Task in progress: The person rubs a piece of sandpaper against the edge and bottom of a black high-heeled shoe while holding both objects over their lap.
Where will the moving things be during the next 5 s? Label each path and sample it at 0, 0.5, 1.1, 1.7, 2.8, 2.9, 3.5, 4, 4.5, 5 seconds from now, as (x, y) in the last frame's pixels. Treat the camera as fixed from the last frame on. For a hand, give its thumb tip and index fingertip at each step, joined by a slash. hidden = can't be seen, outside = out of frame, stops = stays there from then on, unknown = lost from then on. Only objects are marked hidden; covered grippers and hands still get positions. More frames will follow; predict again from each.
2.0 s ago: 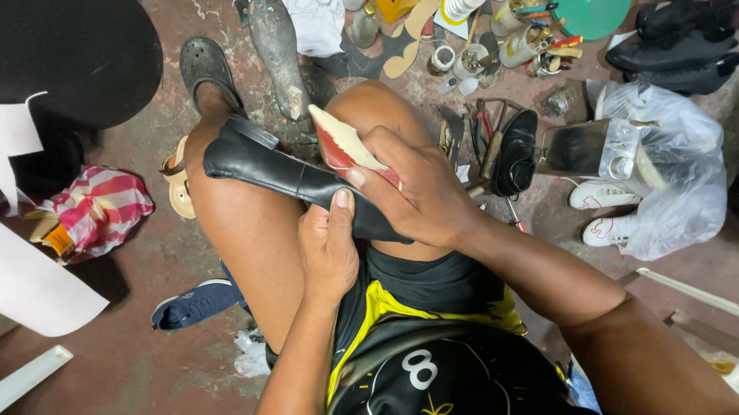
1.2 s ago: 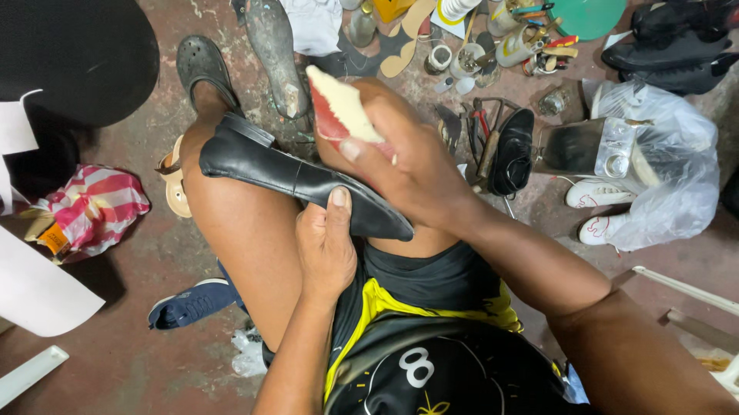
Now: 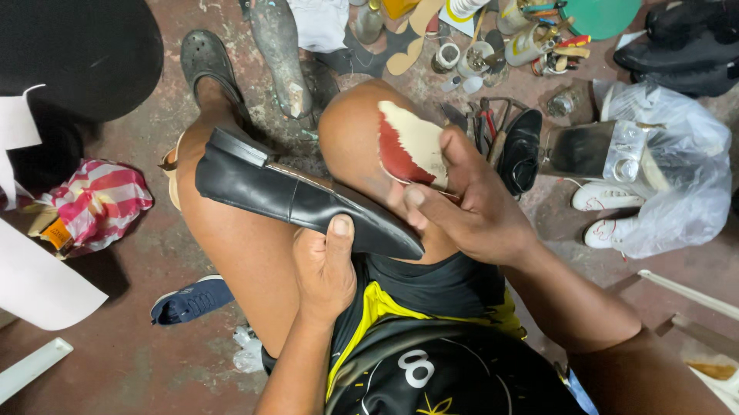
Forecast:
black leather heeled shoe: (300, 201) (303, 198) (301, 192) stops
red and cream sandpaper piece: (411, 150) (400, 172) (418, 146) (379, 152) (364, 149) (364, 149) (379, 152) (371, 148) (371, 133) (351, 132)
left hand: (341, 217)/(358, 226) (346, 213)/(364, 218) (362, 212)/(364, 212) (376, 205)/(373, 203) (373, 203)/(373, 201) (373, 203)/(372, 200) (375, 204)/(373, 200) (371, 203)/(373, 199) (368, 207)/(368, 209) (366, 211)/(366, 207)
right hand: (407, 187)/(404, 151) (400, 224)/(394, 170) (429, 188)/(408, 137) (394, 188)/(398, 172) (384, 188)/(387, 171) (384, 189)/(391, 172) (380, 182)/(390, 170) (381, 186)/(391, 172) (380, 178)/(380, 159) (367, 170)/(366, 147)

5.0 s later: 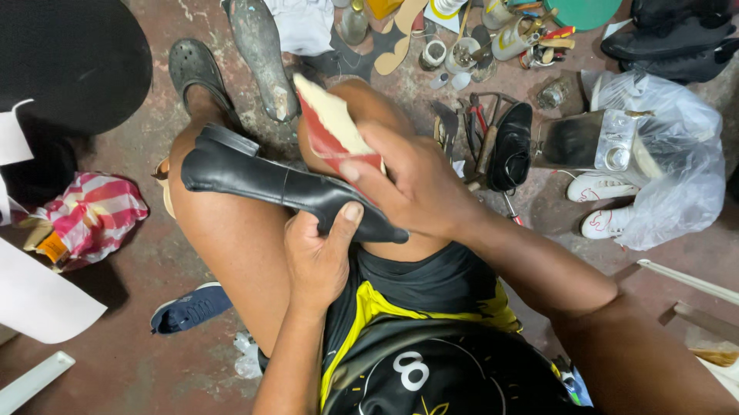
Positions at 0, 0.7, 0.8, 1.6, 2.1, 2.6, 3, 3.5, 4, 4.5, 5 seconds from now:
black leather heeled shoe: (290, 188) (293, 204) (295, 203) (312, 209) (309, 205) (309, 205) (316, 202) (313, 203) (311, 203) (312, 206) (317, 209)
red and cream sandpaper piece: (333, 129) (391, 174) (390, 176) (382, 155) (368, 169) (362, 172) (370, 175) (346, 155) (372, 172) (364, 176) (352, 167)
left hand: (353, 209)/(354, 205) (360, 232)/(361, 224) (361, 230)/(362, 224) (385, 239)/(382, 232) (354, 219)/(362, 230) (353, 216)/(361, 223) (359, 215)/(364, 224) (353, 216)/(364, 215) (339, 212)/(352, 250) (348, 210)/(360, 236) (354, 217)/(365, 235)
right hand: (350, 166)/(349, 144) (390, 237)/(378, 162) (392, 233)/(384, 162) (391, 208)/(379, 158) (385, 202)/(382, 186) (375, 203)/(363, 146) (375, 199)/(365, 145) (363, 188)/(360, 132) (386, 193)/(376, 171) (374, 200)/(372, 172) (358, 189)/(359, 162)

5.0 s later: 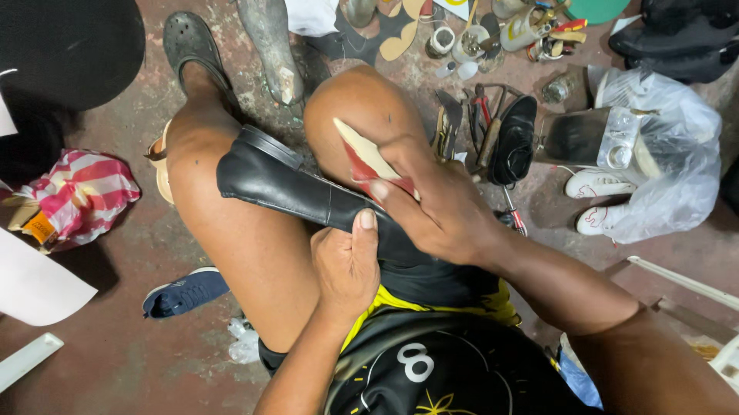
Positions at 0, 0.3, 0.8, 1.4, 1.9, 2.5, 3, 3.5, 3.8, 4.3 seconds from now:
black leather heeled shoe: (328, 204) (327, 205) (331, 205) (329, 212) (330, 212) (330, 212) (331, 199) (336, 182) (340, 186) (342, 179)
red and cream sandpaper piece: (369, 163) (375, 160) (365, 165) (369, 165) (376, 169) (364, 154) (385, 163) (447, 141) (446, 153) (486, 131)
left hand: (367, 214)/(376, 232) (366, 215)/(375, 234) (373, 218)/(384, 217) (378, 231)/(385, 223) (386, 228)/(389, 225) (383, 231)/(387, 237) (370, 212)/(381, 231) (316, 179)/(356, 174) (322, 179)/(359, 175) (401, 186)/(383, 182)
right hand: (374, 187)/(376, 158) (384, 189)/(383, 159) (379, 196)/(383, 166) (386, 198)/(383, 171) (379, 196)/(378, 165) (372, 180)/(376, 152) (393, 199)/(392, 162) (444, 210)/(440, 143) (436, 215)/(440, 146) (480, 179)/(463, 138)

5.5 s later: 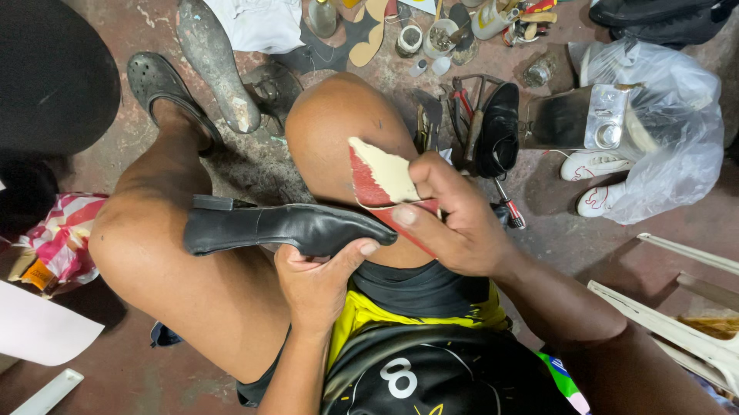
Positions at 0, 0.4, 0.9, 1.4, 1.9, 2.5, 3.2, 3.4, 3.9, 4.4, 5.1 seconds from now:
black leather heeled shoe: (289, 227) (290, 223) (291, 218) (290, 221) (292, 222) (288, 224) (297, 228) (301, 219) (321, 230) (324, 234) (317, 241)
red and cream sandpaper piece: (385, 184) (375, 178) (388, 187) (375, 177) (365, 168) (370, 178) (354, 134) (403, 159) (395, 163) (395, 168) (392, 205)
left hand: (370, 244)/(356, 231) (370, 233)/(356, 221) (373, 229)/(360, 221) (370, 232)/(354, 221) (370, 233)/(353, 220) (368, 240)/(355, 229) (371, 245)/(351, 226) (363, 252)/(311, 245) (401, 259)/(373, 216) (398, 261)/(366, 213) (396, 267)/(361, 249)
right hand: (397, 209)/(401, 192) (386, 213)/(402, 184) (391, 210)/(405, 184) (388, 210)/(396, 187) (380, 207)/(390, 184) (380, 208)/(383, 184) (366, 177)/(368, 149) (413, 198)/(412, 162) (404, 207)/(405, 171) (400, 210)/(406, 172) (397, 250)/(413, 195)

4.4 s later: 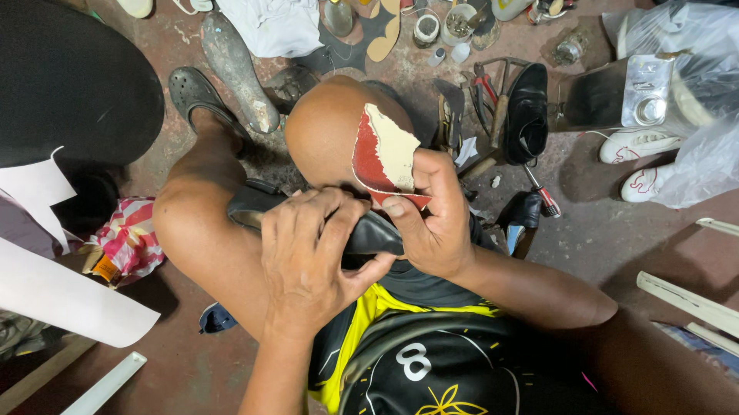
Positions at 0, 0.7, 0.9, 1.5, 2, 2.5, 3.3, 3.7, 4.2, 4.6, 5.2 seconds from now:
black leather heeled shoe: (318, 225) (313, 232) (313, 232) (307, 226) (308, 224) stops
red and cream sandpaper piece: (386, 158) (387, 195) (386, 195) (363, 193) (352, 193) (353, 198) (338, 185) (340, 186) (363, 198) (335, 185) (336, 188)
left hand: (393, 251)/(356, 204) (393, 257)/(354, 239) (391, 257)/(355, 240) (384, 260)/(351, 240) (380, 266)/(355, 238) (384, 266)/(357, 232) (384, 261)/(354, 229) stops
right hand: (391, 200)/(399, 162) (391, 240)/(407, 185) (389, 240)/(405, 186) (381, 213)/(378, 197) (363, 216)/(364, 195) (356, 211)/(358, 190) (358, 213)/(359, 192) (361, 216)/(362, 194) (365, 217)/(363, 188) (363, 213)/(361, 189) (359, 217)/(356, 193)

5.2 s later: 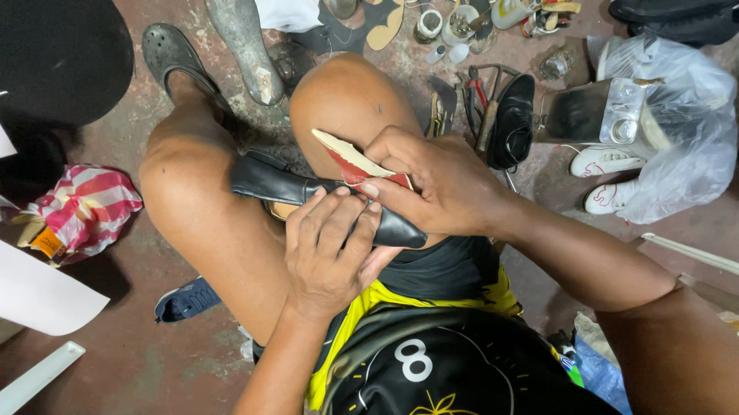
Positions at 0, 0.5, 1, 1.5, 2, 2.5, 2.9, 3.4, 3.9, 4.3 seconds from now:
black leather heeled shoe: (319, 196) (320, 197) (320, 198) (318, 196) (319, 196) (321, 193) (330, 196) (351, 194) (398, 194) (396, 197)
red and cream sandpaper piece: (357, 164) (376, 171) (363, 166) (361, 164) (391, 176) (364, 157) (404, 118) (431, 120) (420, 128) (397, 132)
left hand: (399, 245)/(375, 205) (398, 247)/(379, 209) (399, 249)/(375, 210) (398, 243)/(376, 205) (397, 245)/(375, 208) (400, 245)/(374, 207) (403, 244)/(386, 198) (417, 239)/(403, 179) (435, 202)/(393, 153) (434, 203)/(388, 154)
right hand: (379, 196)/(377, 171) (380, 192)/(380, 163) (375, 195)/(372, 165) (373, 192)/(369, 160) (385, 192)/(386, 161) (384, 187)/(384, 160) (420, 140)/(416, 124) (449, 140)/(436, 127) (436, 161)/(432, 138) (412, 170)/(422, 143)

